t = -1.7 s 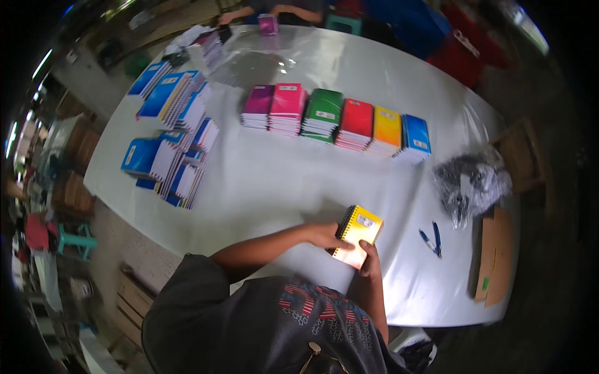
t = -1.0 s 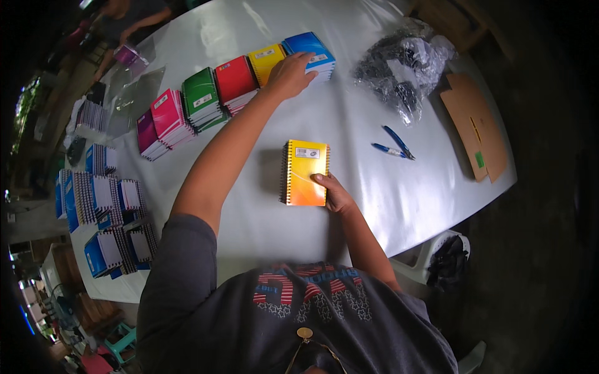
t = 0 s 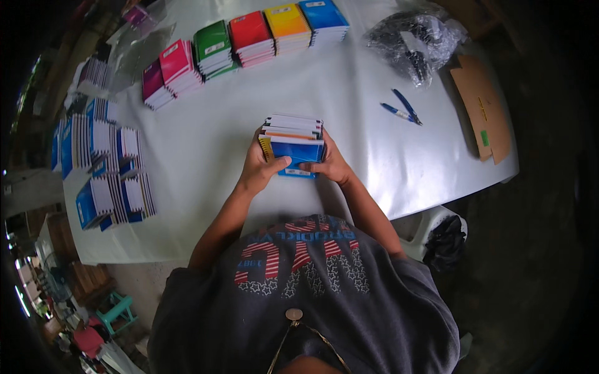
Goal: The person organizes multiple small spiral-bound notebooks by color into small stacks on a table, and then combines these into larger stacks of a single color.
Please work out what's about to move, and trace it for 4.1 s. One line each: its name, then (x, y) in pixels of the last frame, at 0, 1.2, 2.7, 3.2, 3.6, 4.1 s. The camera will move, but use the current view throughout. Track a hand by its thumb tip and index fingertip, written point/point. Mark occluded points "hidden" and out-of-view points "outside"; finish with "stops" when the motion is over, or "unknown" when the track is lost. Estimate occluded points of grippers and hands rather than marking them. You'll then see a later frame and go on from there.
bundle of mixed-color spiral notebooks: (293, 142) (332, 130) (296, 153) (298, 161) (278, 178) (128, 220)
blue spiral notebook: (297, 157) (337, 128) hidden hidden hidden hidden
blue spiral notebook: (323, 14) (327, 12) (297, 169) (298, 175) (284, 188) (124, 227)
left hand: (288, 156)/(274, 124) (333, 35)/(329, 17) (296, 176)/(279, 148) (301, 186)/(284, 156) (278, 211)/(266, 179) (131, 248)/(136, 223)
right hand: (303, 164)/(302, 124) (336, 133)/(332, 123) (297, 174)/(306, 142) (298, 178)/(306, 150) (291, 180)/(287, 156) (124, 222)/(131, 178)

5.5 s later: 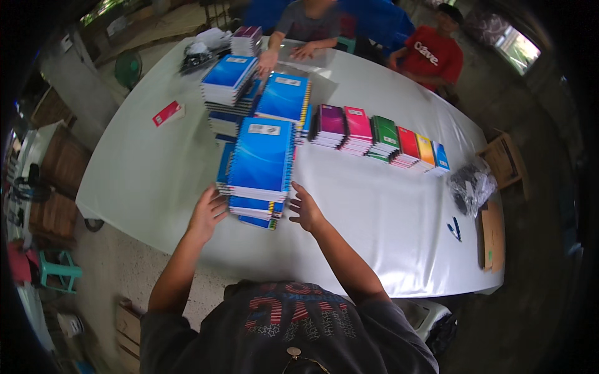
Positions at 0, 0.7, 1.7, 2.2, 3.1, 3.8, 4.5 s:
left hand: (208, 187)/(221, 190) (231, 152)/(238, 151) (241, 138)/(247, 139) (252, 141)/(247, 135) (244, 147)/(243, 145) (225, 183)/(243, 183) (175, 147)/(187, 151)
right hand: (295, 181)/(292, 187) (290, 215)/(291, 201) (303, 216)/(302, 202) (301, 208)/(297, 195) (296, 199)/(285, 194) (274, 204)/(270, 197) (272, 191)/(267, 192)

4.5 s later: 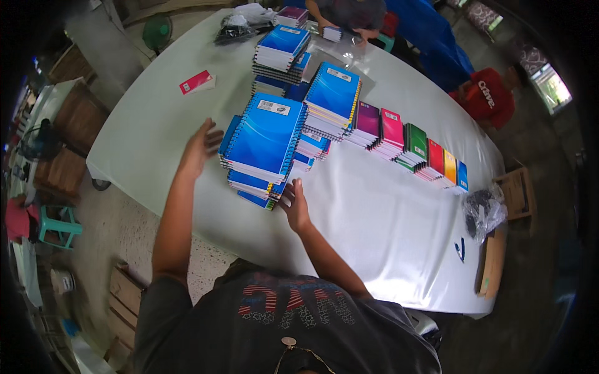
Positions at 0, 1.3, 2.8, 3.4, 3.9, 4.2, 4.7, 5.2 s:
bundle of mixed-color spiral notebooks: (265, 136) (265, 136) (265, 136) (265, 136) (265, 136) (265, 136) (281, 143) (279, 32)
blue spiral notebook: (266, 133) (266, 133) (266, 133) (266, 133) (266, 133) (266, 133) (286, 140) (285, 27)
blue-topped notebook bundle: hidden (178, 63) (222, 70) (265, 46) (251, 48) (251, 48) (251, 48) hidden
left hand: (206, 119)/(216, 124) (178, 86)/(185, 63) (224, 90)/(233, 82) (282, 65)/(284, 71) (277, 37)/(274, 43) (253, 86)/(268, 99) (274, 108)/(288, 124) (247, 1)/(262, 12)
right hand: (299, 180)/(291, 179) (207, 122)/(198, 119) (223, 134)/(249, 129) (220, 137)/(235, 125) (223, 136)/(236, 125) (190, 162)/(195, 155) (288, 191)/(290, 187) (280, 39)/(290, 51)

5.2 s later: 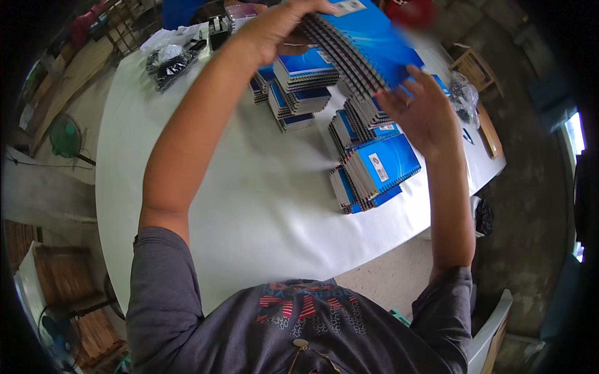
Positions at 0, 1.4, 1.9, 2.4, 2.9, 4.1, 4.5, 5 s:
bundle of mixed-color spiral notebooks: (363, 45) (257, 51) hidden hidden hidden hidden hidden hidden
blue spiral notebook: (373, 39) (259, 48) hidden hidden hidden hidden hidden hidden
blue-topped notebook bundle: (305, 68) (304, 63) (298, 48) (264, 41) (269, 41) (277, 50) stops
blue-topped notebook bundle: (299, 94) (299, 94) (299, 94) (299, 94) (299, 94) (299, 82) (282, 4) (272, 30)
left hand: (332, 7)/(329, 20) (294, 54)/(288, 64) (279, 42)/(277, 48) (257, 43)/(248, 62) (267, 41)/(251, 65) (297, 90)/(278, 104) outside/(250, 10) (253, 21)/(246, 31)
right hand: (413, 67)/(399, 70) (384, 323)/(326, 323) (338, 249)/(325, 238) (321, 246)/(319, 238) (321, 246)/(320, 239) (322, 242)/(320, 237) (321, 243)/(320, 237) (323, 247)/(321, 240)

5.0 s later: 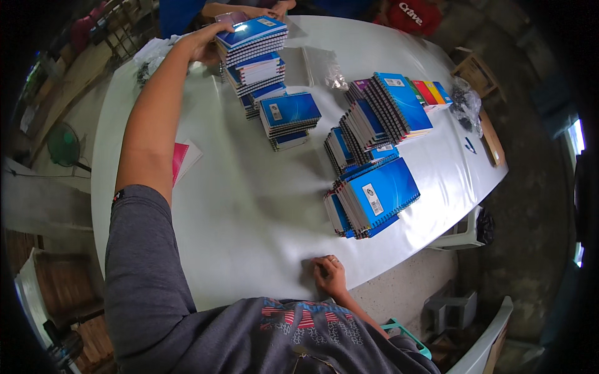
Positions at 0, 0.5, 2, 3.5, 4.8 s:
blue-topped notebook bundle: (379, 193) (379, 193) (365, 178) (298, 58) (293, 94)
left hand: (232, 30)/(226, 40) (240, 22)/(235, 29) (337, 177)/(330, 179) (254, 52)/(258, 64) (267, 86)/(265, 99)
right hand: (316, 267)/(314, 260) (316, 266)/(314, 260) (386, 213)/(372, 211) (305, 106)/(307, 110) (269, 152)/(303, 137)

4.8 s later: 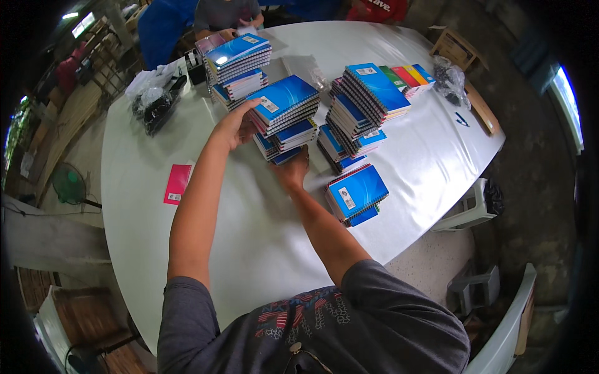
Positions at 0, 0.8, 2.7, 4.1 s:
blue-topped notebook bundle: (283, 103) (277, 105) (291, 123) (291, 123)
blue-topped notebook bundle: (358, 192) (358, 192) (357, 190) (295, 172)
left hand: (258, 99)/(258, 111) (247, 99)/(236, 95) (329, 185)/(318, 183) (303, 202)/(285, 163)
right hand: (271, 159)/(300, 142) (304, 98)/(314, 93) (388, 203)/(396, 194) (319, 204)/(328, 160)

